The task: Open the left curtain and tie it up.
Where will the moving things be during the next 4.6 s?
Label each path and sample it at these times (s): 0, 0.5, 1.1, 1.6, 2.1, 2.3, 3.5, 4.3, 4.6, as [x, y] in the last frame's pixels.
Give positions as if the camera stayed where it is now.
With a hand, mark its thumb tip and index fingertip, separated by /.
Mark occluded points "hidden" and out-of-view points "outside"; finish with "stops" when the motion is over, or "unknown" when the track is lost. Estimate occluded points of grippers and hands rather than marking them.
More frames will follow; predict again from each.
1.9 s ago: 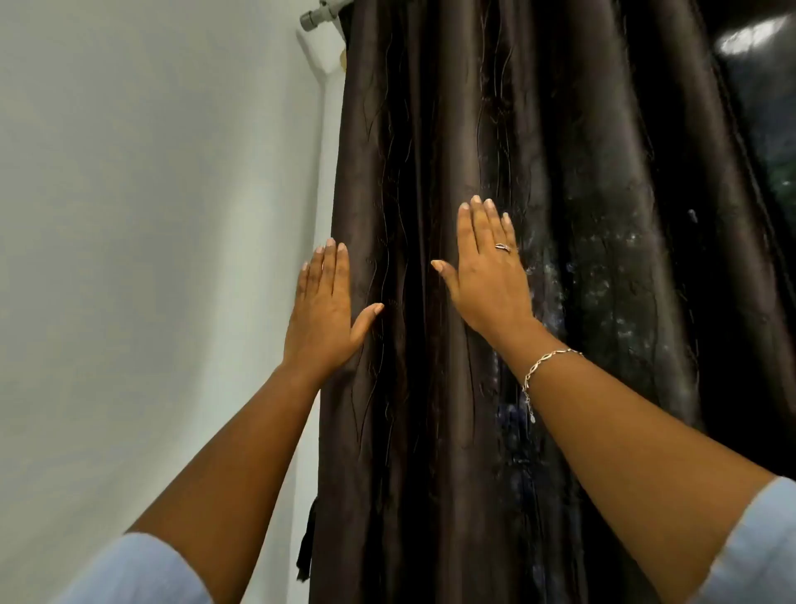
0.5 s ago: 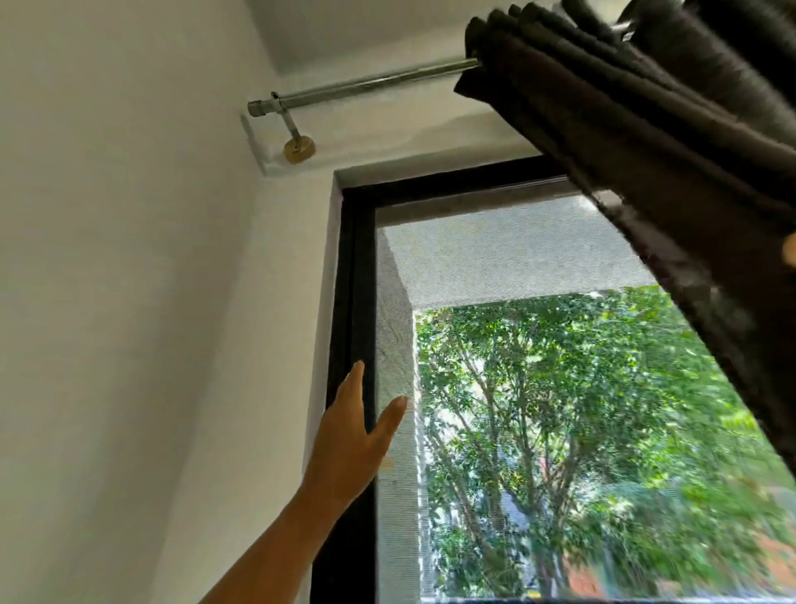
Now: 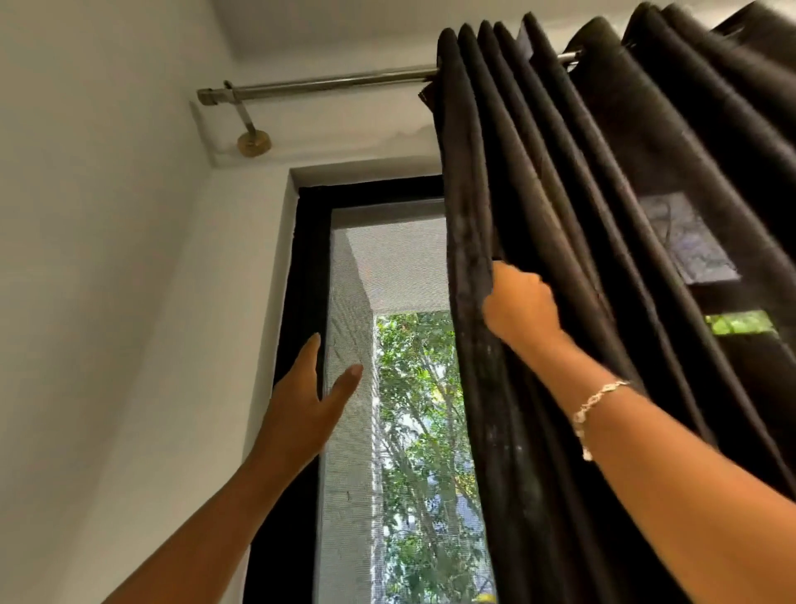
dark brown curtain panel: [547, 324] [378, 287] [353, 327] [364, 340] [309, 302] [304, 301] [367, 311] [316, 340] [340, 342]
left hand: [362, 360]/[319, 320] [206, 330]/[174, 291] [202, 343]/[195, 322] [182, 378]/[201, 355] [129, 358]/[156, 334] [116, 332]/[132, 325] [171, 394]/[179, 350] [188, 352]/[190, 353] [205, 377]/[195, 366]
right hand: [494, 290]/[494, 284] [188, 257]/[187, 253] [347, 230]/[359, 218] [357, 301]/[369, 292] [188, 276]/[197, 275] [150, 268]/[165, 273] [345, 279]/[347, 272] [294, 228]/[321, 264] [426, 255]/[468, 219]

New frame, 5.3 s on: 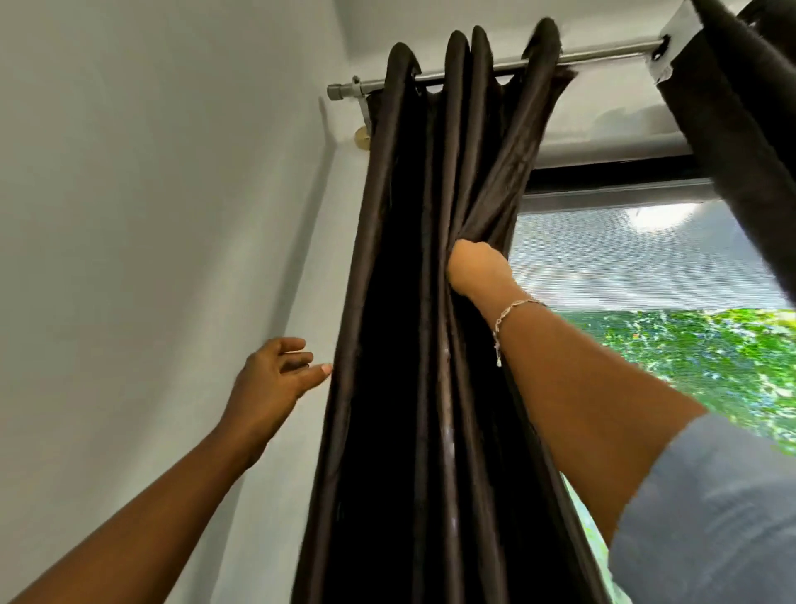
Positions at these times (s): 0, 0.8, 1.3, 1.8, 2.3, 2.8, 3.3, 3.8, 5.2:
dark brown curtain panel: [429, 318] [441, 419] [415, 552] [418, 553] [444, 554] [421, 523] [435, 563] outside outside
left hand: [328, 367]/[310, 343] [323, 413]/[310, 388] [432, 501]/[429, 457] outside/[400, 543] outside/[504, 558] outside/[550, 600] outside/[449, 603] outside outside
right hand: [463, 259]/[463, 253] [487, 350]/[487, 334] [506, 514]/[505, 477] [448, 594]/[476, 570] [568, 601]/[586, 564] [547, 541]/[548, 516] outside/[564, 587] outside outside

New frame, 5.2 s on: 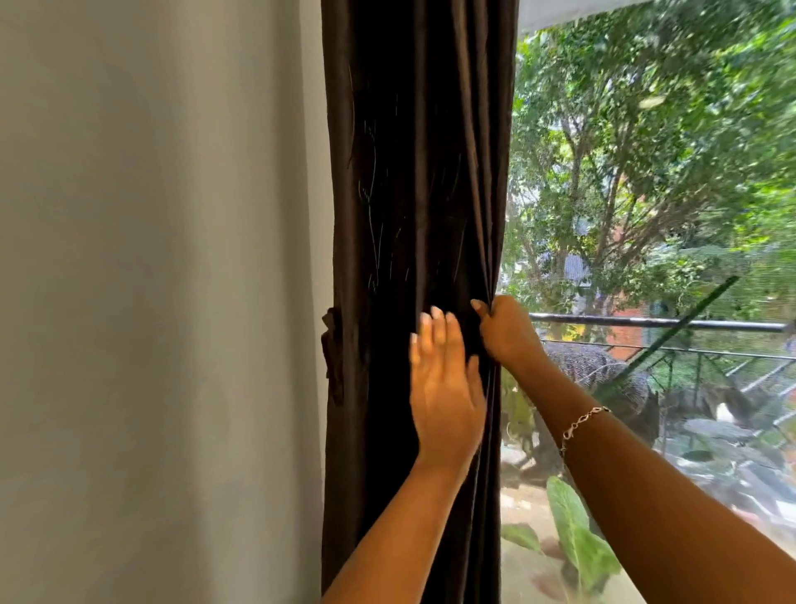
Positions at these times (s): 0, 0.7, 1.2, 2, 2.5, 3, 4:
dark brown curtain panel: [417, 286] [430, 291] [431, 293] [446, 307] [437, 299] [424, 302] [415, 294]
brown fabric curtain tie: [332, 349] [332, 349] [332, 349] [389, 319] [372, 326] [335, 371] [350, 311]
left hand: [469, 355]/[447, 313] [428, 356]/[414, 310] [465, 363]/[449, 323] [404, 327]/[411, 306] [440, 312]/[423, 307] [390, 315]/[397, 321] [423, 306]/[420, 323]
right hand: [473, 298]/[479, 322] [452, 296]/[455, 323] [443, 300]/[454, 328] [461, 339]/[462, 338] [434, 357]/[432, 373] [447, 294]/[454, 270] [405, 355]/[417, 319]

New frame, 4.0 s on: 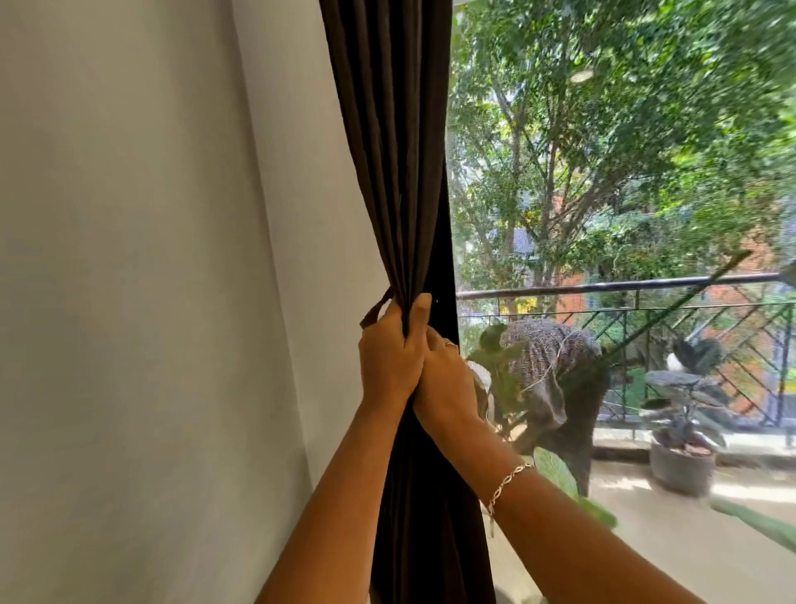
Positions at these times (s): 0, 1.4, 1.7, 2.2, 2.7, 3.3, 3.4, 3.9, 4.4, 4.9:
dark brown curtain panel: [408, 280] [401, 288] [402, 275] [410, 274] [416, 269] [404, 267] [401, 275] [393, 280] [410, 286] [420, 297]
brown fabric curtain tie: [376, 310] [406, 352] [411, 360] [431, 344] [435, 317] [416, 308] [415, 314] [410, 333] [423, 337] [431, 350]
left hand: [425, 293]/[419, 314] [388, 256]/[387, 321] [419, 266]/[384, 309] [424, 307]/[421, 324] [442, 330]/[435, 328] [405, 327]/[395, 310] [415, 331]/[401, 313] [403, 307]/[406, 324] [408, 310]/[424, 330] [416, 322]/[435, 341]
right hand: [403, 352]/[410, 309] [406, 323]/[384, 347] [406, 328]/[396, 344] [439, 358]/[427, 356] [445, 283]/[433, 289] [378, 263]/[406, 257] [389, 246]/[411, 250] [408, 259]/[403, 266] [426, 347]/[438, 358] [438, 344]/[446, 346]

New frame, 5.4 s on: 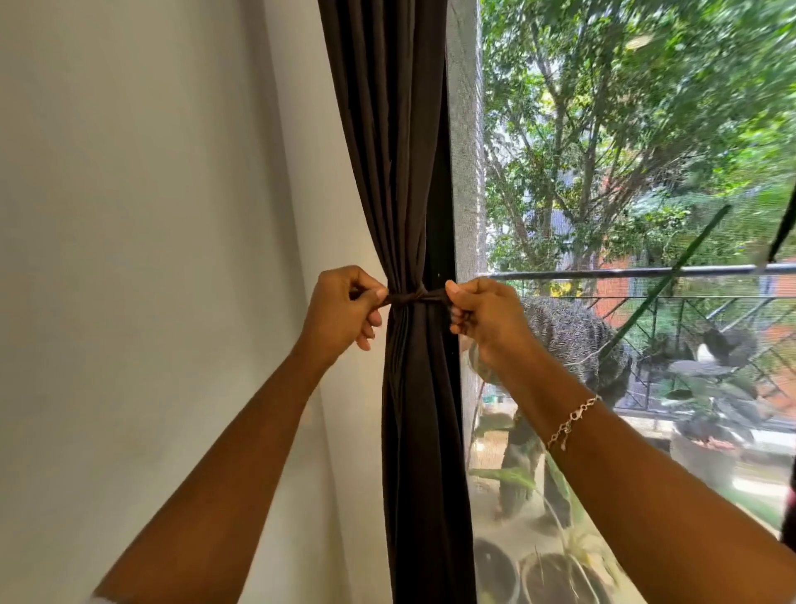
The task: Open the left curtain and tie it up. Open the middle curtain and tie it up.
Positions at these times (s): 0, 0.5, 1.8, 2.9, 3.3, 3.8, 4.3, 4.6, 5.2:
left hand: [380, 287]/[386, 296] [367, 293]/[374, 307] [409, 131]/[361, 48] [512, 211]/[469, 146] [601, 394]/[571, 332] outside outside outside outside
right hand: [443, 285]/[459, 298] [452, 276]/[462, 292] [423, 159]/[461, 92] [520, 209]/[556, 133] [614, 396]/[648, 334] outside outside outside outside

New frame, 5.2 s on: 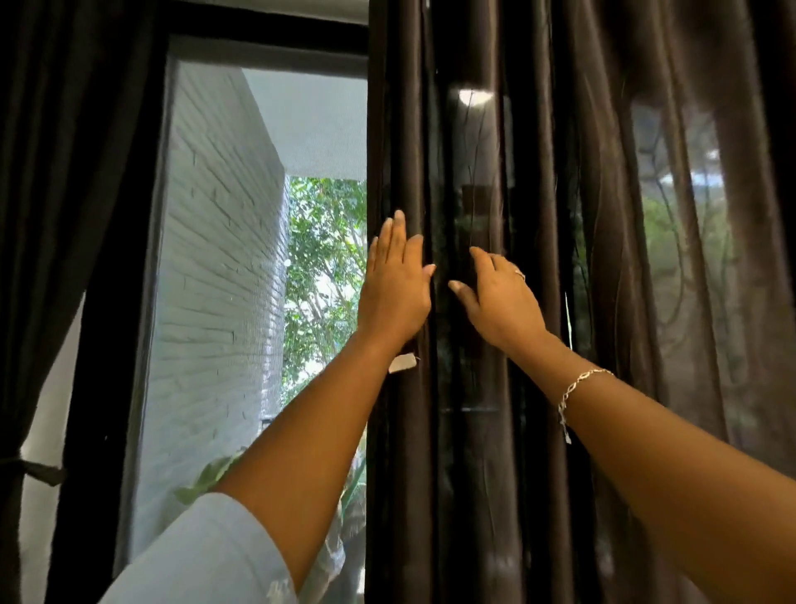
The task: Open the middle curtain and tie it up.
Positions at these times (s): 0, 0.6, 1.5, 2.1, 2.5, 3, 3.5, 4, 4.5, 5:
dark brown curtain panel: [466, 305] [421, 193] [274, 188] [297, 237] [312, 232] [311, 210] [309, 195] [325, 206] [336, 211] [315, 192]
left hand: [426, 259]/[415, 228] [340, 233]/[342, 216] [88, 221]/[99, 180] [163, 167]/[164, 203] [189, 211]/[149, 179] [183, 218]/[151, 185] [184, 221]/[166, 192] [190, 200]/[170, 189] [208, 209]/[184, 201] [195, 208]/[175, 191]
right hand: [451, 279]/[474, 244] [378, 219]/[390, 185] [111, 186]/[151, 180] [306, 186]/[313, 170] [315, 200]/[345, 189] [302, 195]/[340, 181] [197, 167]/[213, 146] [257, 149]/[271, 153] [413, 179]/[452, 141] [310, 160]/[315, 149]

